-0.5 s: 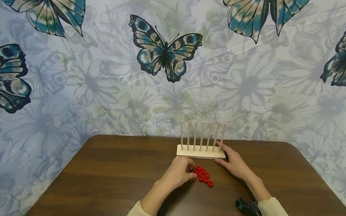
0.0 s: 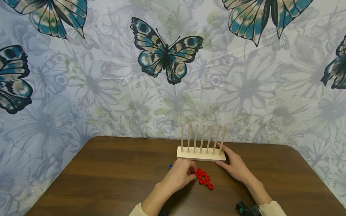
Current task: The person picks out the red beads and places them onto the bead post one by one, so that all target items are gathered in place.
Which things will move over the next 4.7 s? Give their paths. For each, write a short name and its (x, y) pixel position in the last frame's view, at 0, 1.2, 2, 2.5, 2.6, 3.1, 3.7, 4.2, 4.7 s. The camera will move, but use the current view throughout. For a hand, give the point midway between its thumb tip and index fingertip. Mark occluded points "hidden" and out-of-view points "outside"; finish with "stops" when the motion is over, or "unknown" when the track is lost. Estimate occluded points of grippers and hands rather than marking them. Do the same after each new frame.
red bead: hidden (182, 122) (183, 151) stops
red bead: (199, 171) (199, 171) (199, 171) (199, 171) (199, 171) (200, 171) (201, 157) (186, 123) (182, 122)
left hand: (191, 175) (181, 121) (188, 131) (196, 163) (195, 167) (196, 171) (197, 159) (184, 124) (180, 122)

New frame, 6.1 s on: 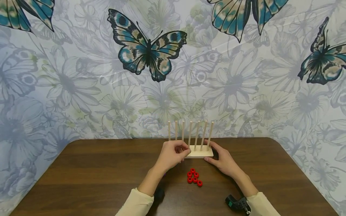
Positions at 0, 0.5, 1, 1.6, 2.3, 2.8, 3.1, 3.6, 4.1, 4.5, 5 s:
red bead: (192, 171) (192, 171) (196, 173) (196, 171) (181, 131) (169, 120) (169, 122) (170, 145) stops
left hand: (186, 151) (188, 165) (193, 171) (193, 172) (179, 131) (167, 120) (167, 120) (163, 121) (169, 142) (175, 148) (187, 172)

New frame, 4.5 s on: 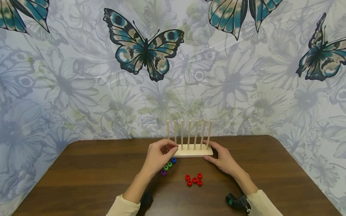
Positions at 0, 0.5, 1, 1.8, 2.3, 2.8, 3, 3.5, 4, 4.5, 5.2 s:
red bead: (188, 178) (188, 178) (188, 178) (188, 175) (185, 152) (172, 120) (167, 118) (167, 120) (169, 142) stops
left hand: (174, 148) (187, 171) (184, 179) (184, 176) (182, 153) (170, 120) (165, 117) (166, 120) (163, 121) (165, 138) (183, 167)

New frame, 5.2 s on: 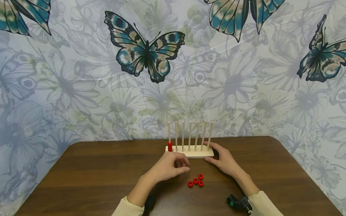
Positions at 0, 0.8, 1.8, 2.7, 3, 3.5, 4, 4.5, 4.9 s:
red bead: (190, 184) (192, 185) (189, 156) (168, 120) (169, 122) (171, 141) stops
left hand: (184, 168) (188, 186) (187, 158) (167, 120) (167, 121) (162, 120) (170, 135) (182, 151) (190, 165)

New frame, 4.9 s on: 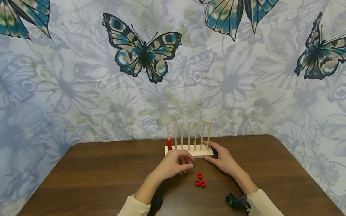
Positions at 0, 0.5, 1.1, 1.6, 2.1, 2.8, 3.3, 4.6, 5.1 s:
red bead: (200, 176) (200, 176) (200, 174) (200, 171) (190, 149) (164, 117) (169, 132) (169, 138) (169, 138)
left hand: (189, 164) (197, 174) (196, 175) (196, 172) (189, 150) (164, 118) (163, 118) (170, 154) (186, 176)

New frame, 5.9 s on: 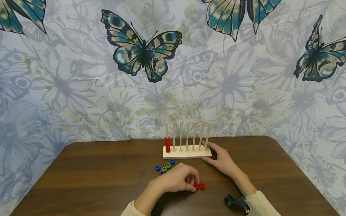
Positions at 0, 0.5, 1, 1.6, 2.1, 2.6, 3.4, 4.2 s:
red bead: (196, 187) (193, 178) (185, 150) (165, 119) (166, 122) (167, 136) stops
left hand: (193, 188) (189, 179) (182, 151) (164, 120) (164, 122) (161, 123) (183, 151) (196, 176)

